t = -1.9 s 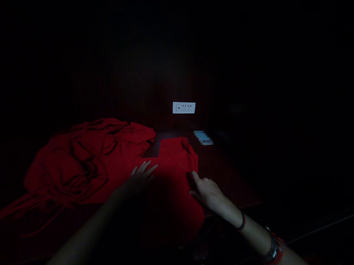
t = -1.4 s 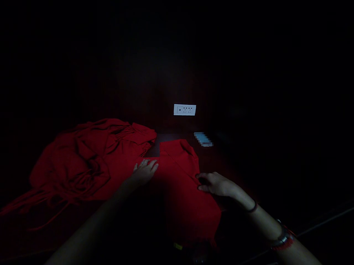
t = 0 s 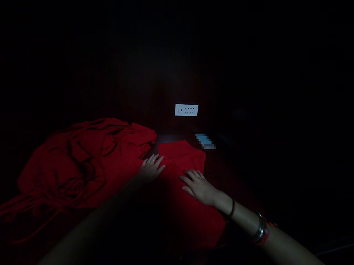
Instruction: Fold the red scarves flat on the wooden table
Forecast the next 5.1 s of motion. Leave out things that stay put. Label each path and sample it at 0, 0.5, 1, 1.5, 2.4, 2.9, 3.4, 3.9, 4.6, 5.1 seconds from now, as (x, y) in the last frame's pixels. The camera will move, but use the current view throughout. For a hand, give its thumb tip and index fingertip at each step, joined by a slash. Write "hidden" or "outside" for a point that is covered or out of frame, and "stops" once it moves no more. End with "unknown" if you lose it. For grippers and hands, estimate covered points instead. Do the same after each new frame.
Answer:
red scarf: (181, 188) (183, 184) (182, 185) (183, 185) (182, 178) (182, 184) (185, 186) stops
left hand: (164, 165)/(163, 156) (164, 158)/(165, 152) (164, 157)/(164, 150) (162, 154)/(164, 150) (164, 138)/(164, 138) (158, 146)/(159, 145) (173, 161)/(183, 159) (167, 152)/(172, 147) (169, 164)/(173, 161) (174, 171)/(178, 168)
right hand: (183, 187)/(180, 176) (186, 173)/(184, 174) (190, 179)/(185, 182) (195, 179)/(192, 178) (198, 170)/(196, 163) (212, 185)/(211, 190) (203, 184)/(204, 187) (198, 158)/(194, 152) (213, 175)/(206, 165) (203, 166)/(199, 157)

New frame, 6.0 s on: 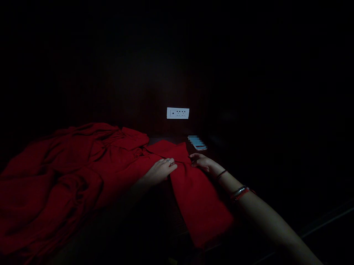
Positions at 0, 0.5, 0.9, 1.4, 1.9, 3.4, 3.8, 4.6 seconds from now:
red scarf: (180, 185) (179, 185) (178, 187) (177, 183) (178, 175) (175, 185) (177, 186) (178, 183)
left hand: (171, 168)/(174, 169) (163, 173)/(167, 174) (159, 163)/(161, 155) (156, 144)/(155, 143) (160, 143)/(160, 142) (153, 164)/(157, 156) (155, 165)/(161, 160) (173, 171)/(175, 160)
right hand: (193, 166)/(189, 157) (195, 170)/(189, 161) (193, 164)/(186, 156) (181, 157)/(181, 153) (190, 152)/(187, 145) (179, 187)/(175, 181) (191, 181)/(186, 184) (192, 158)/(189, 153)

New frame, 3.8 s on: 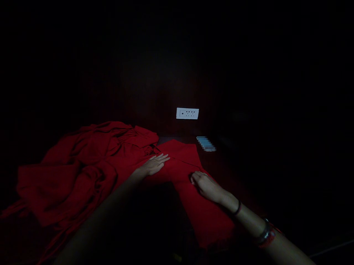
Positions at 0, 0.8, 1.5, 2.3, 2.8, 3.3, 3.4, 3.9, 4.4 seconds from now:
left hand: (164, 163)/(169, 159) (180, 171)/(182, 160) (182, 181)/(190, 173) (175, 168)/(181, 169) (175, 174)/(179, 174) (171, 178)/(175, 180) (171, 176)/(178, 177) (167, 162)/(169, 154) (155, 159)/(156, 157)
right hand: (197, 181)/(192, 184) (199, 159)/(196, 154) (213, 178)/(206, 167) (202, 164)/(203, 163) (200, 161)/(200, 162) (199, 158)/(200, 155) (197, 161)/(198, 157) (203, 177)/(199, 178) (195, 160)/(194, 154)

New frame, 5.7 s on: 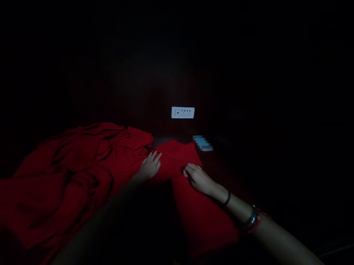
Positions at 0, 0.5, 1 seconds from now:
left hand: (159, 162)/(160, 154) (156, 160)/(157, 149) (167, 162)/(165, 154)
right hand: (187, 175)/(183, 177) (185, 186)/(183, 187) (179, 174)/(178, 163)

